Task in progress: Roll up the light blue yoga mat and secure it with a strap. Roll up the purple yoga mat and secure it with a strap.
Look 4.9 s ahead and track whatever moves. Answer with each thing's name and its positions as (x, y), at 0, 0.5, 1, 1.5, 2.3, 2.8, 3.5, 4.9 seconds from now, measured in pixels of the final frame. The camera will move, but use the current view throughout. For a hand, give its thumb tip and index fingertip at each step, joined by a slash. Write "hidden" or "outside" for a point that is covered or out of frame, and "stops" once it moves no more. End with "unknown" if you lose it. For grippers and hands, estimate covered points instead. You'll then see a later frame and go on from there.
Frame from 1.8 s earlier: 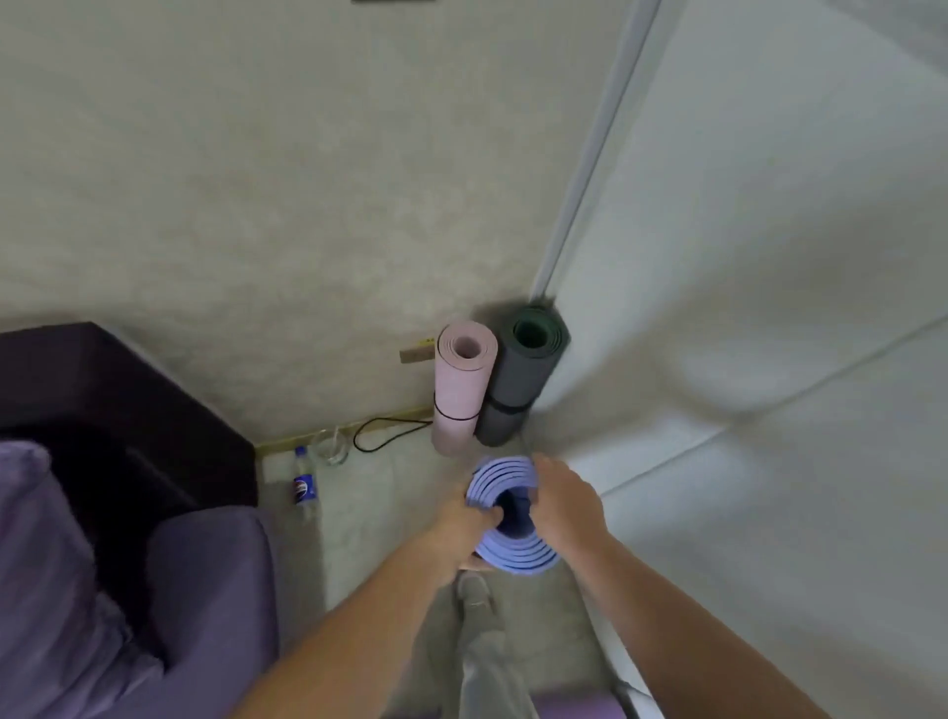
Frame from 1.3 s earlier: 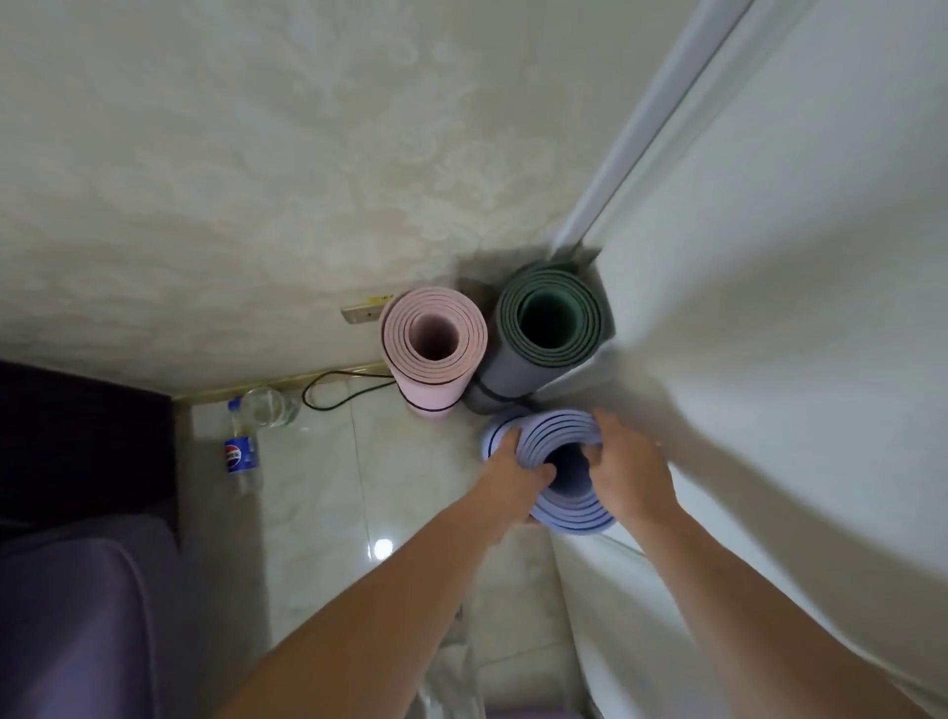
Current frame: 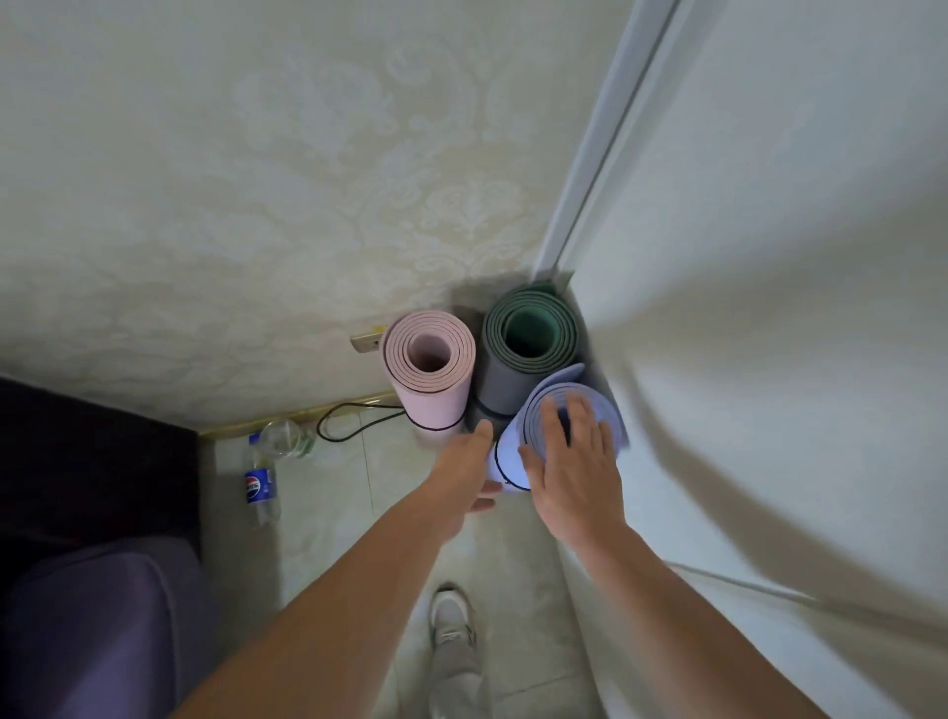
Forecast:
left hand: (484, 422)/(499, 439) outside unknown
right hand: (528, 446)/(549, 414) outside unknown

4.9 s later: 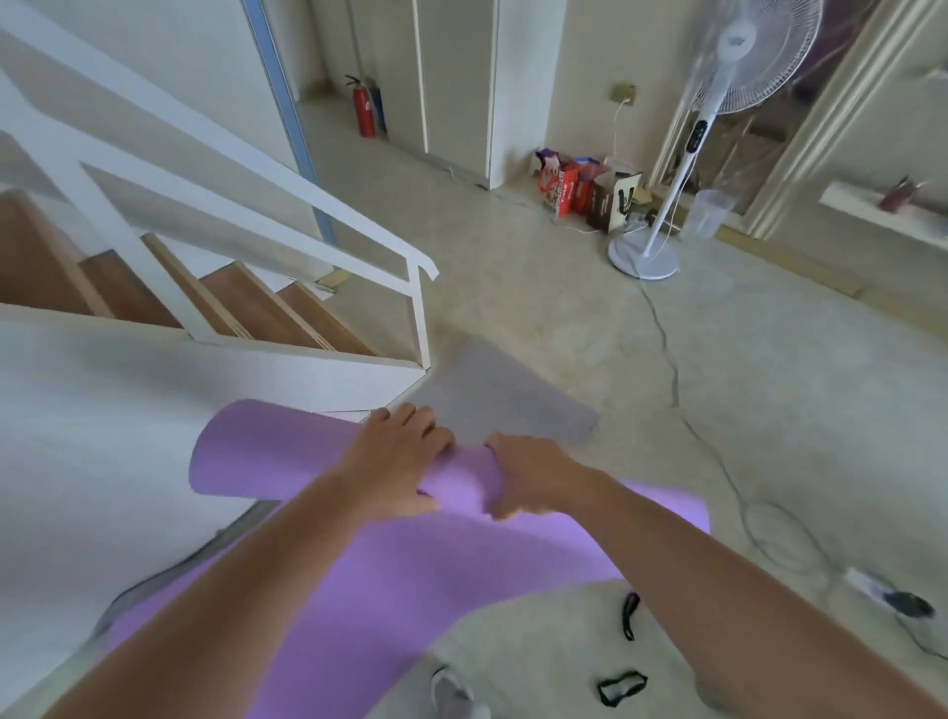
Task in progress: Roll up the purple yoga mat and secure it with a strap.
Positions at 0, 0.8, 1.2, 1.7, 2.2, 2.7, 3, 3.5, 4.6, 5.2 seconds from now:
purple yoga mat: (437, 541) outside outside outside outside outside outside outside outside outside
left hand: (426, 502)/(439, 441) outside outside outside outside outside outside outside outside outside
right hand: (495, 514)/(492, 458) outside outside outside outside outside outside outside outside outside

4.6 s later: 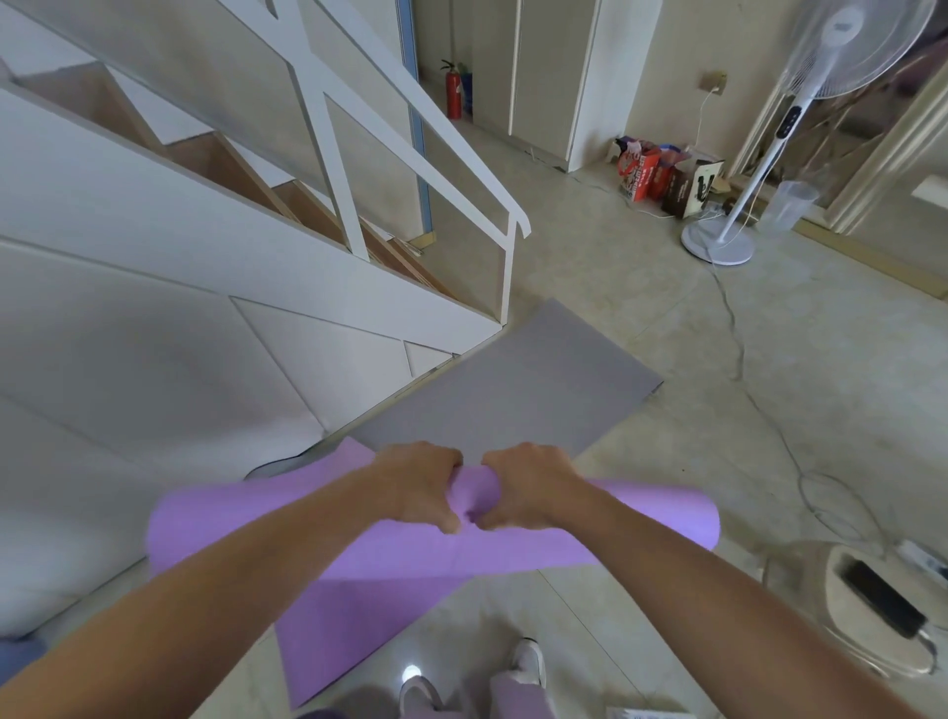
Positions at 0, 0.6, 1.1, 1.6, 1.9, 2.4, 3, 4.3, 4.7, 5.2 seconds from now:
purple yoga mat: (459, 534) (461, 543) (456, 538) (459, 524) (454, 513) (442, 509) (429, 495) (425, 463) (414, 434) (399, 245)
left hand: (452, 523)/(446, 484) (458, 546)/(447, 499) (453, 531)/(448, 499) (448, 506)/(437, 466) (449, 504)/(436, 464) (420, 489)/(423, 445) (411, 477)/(407, 427) (417, 466)/(410, 399) (404, 410)/(384, 351) (358, 216)/(358, 73)
right hand: (478, 520)/(489, 482) (487, 535)/(490, 498) (486, 548)/(463, 455) (486, 521)/(473, 437) (480, 491)/(483, 448) (469, 502)/(458, 425) (466, 502)/(447, 396) (466, 455)/(449, 385) (459, 426)/(429, 305) (454, 187)/(414, 77)

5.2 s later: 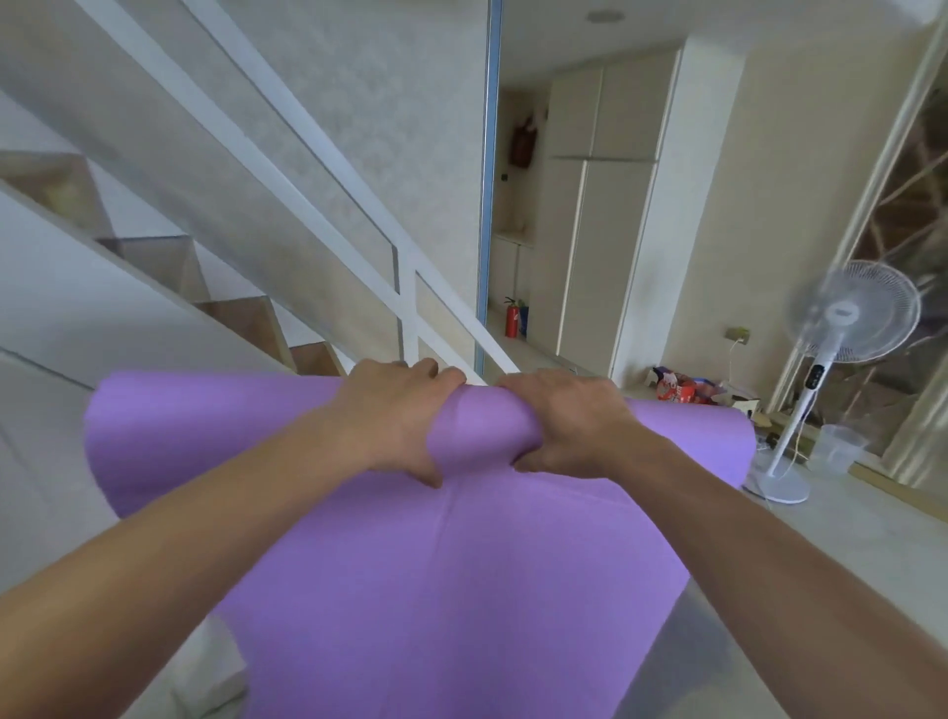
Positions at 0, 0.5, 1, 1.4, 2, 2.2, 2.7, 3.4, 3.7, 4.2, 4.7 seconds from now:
purple yoga mat: (467, 497) (473, 413) (470, 545) (432, 557) (402, 620) (403, 642) (397, 695) outside outside outside outside
left hand: (442, 473)/(459, 380) (454, 382)/(468, 310) (451, 523)/(462, 444) (410, 538)/(414, 474) (385, 594)/(382, 532) (371, 653)/(401, 543) (371, 695)/(390, 603) outside/(380, 617) outside/(377, 682) outside/(380, 690) outside
right hand: (514, 458)/(495, 383) (532, 388)/(511, 314) (521, 522)/(513, 452) (487, 566)/(471, 440) (463, 624)/(446, 495) (469, 631)/(458, 562) (448, 669)/(430, 580) (461, 697)/(426, 612) outside/(413, 626) outside/(410, 638) outside/(422, 668)

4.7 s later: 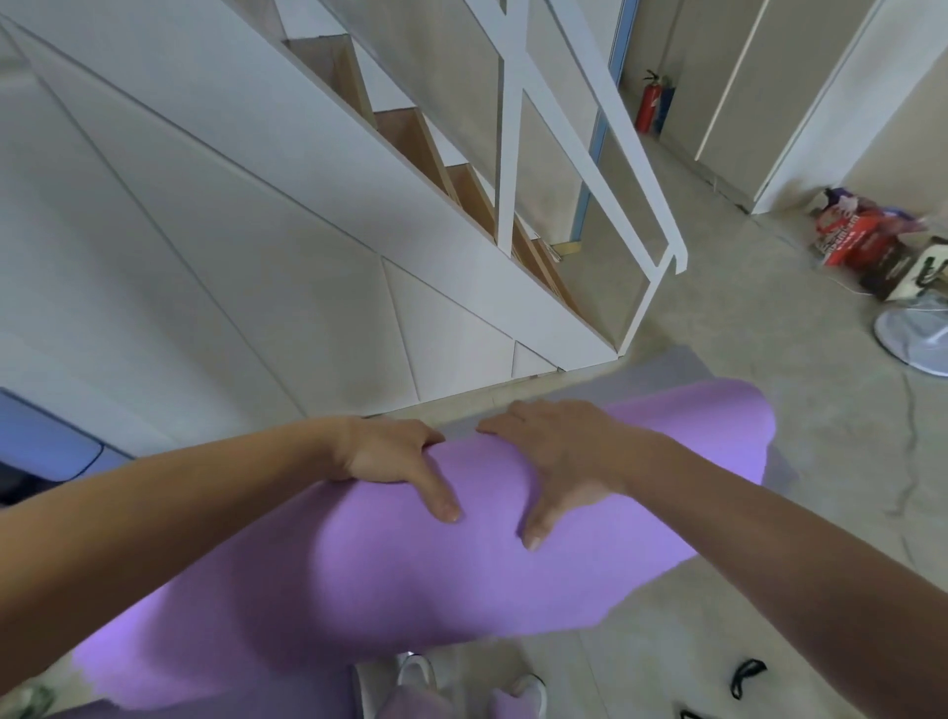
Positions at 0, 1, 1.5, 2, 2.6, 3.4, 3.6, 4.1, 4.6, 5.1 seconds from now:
purple yoga mat: (459, 537) (506, 531) (517, 509) (510, 504) (507, 496) (510, 502) (511, 502) (506, 486) (513, 389) (501, 310)
left hand: (446, 529)/(455, 486) (476, 526)/(484, 449) (484, 522)/(502, 416) (493, 490)/(490, 428) (488, 470)/(490, 412) (481, 510)/(514, 383) (474, 497)/(483, 406) (457, 491)/(515, 356) (445, 381)/(455, 275) (453, 286)/(475, 297)
right hand: (529, 548)/(479, 435) (556, 523)/(524, 455) (565, 492)/(539, 433) (560, 489)/(520, 407) (551, 487)/(517, 390) (544, 482)/(528, 416) (536, 488)/(516, 409) (535, 467)/(516, 396) (512, 383)/(548, 322) (504, 326)/(512, 298)

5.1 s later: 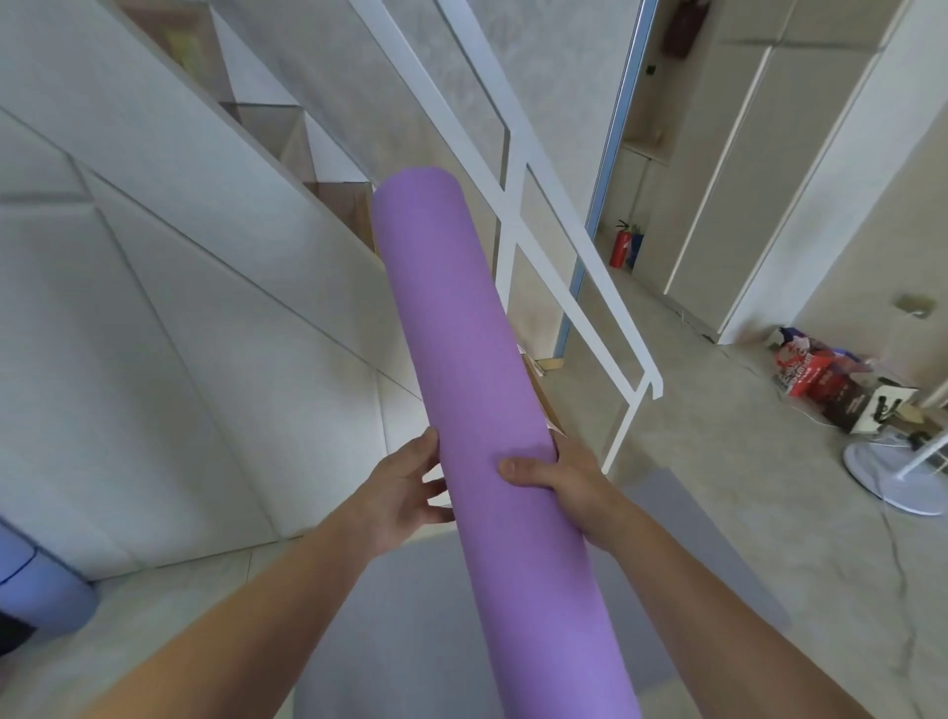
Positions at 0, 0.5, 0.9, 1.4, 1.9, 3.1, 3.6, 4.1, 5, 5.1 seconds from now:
purple yoga mat: (492, 452) (498, 456) (501, 425) (468, 429) (490, 417) (479, 542) (525, 563) (536, 578) (548, 584) (554, 591)
left hand: (448, 428)/(467, 434) (495, 451)/(485, 445) (492, 455)/(482, 410) (459, 426)/(464, 396) (513, 492)/(502, 404) (469, 517)/(476, 512) (513, 537)/(519, 539) (534, 558)/(535, 558) (559, 560)/(551, 556) (561, 575)/(556, 562)
right hand: (496, 474)/(502, 440) (498, 492)/(531, 412) (480, 497)/(534, 391) (498, 462)/(530, 392) (477, 456)/(509, 366) (480, 515)/(485, 517) (537, 511)/(528, 537) (555, 539)/(551, 571) (568, 552)/(560, 559) (574, 557)/(567, 566)

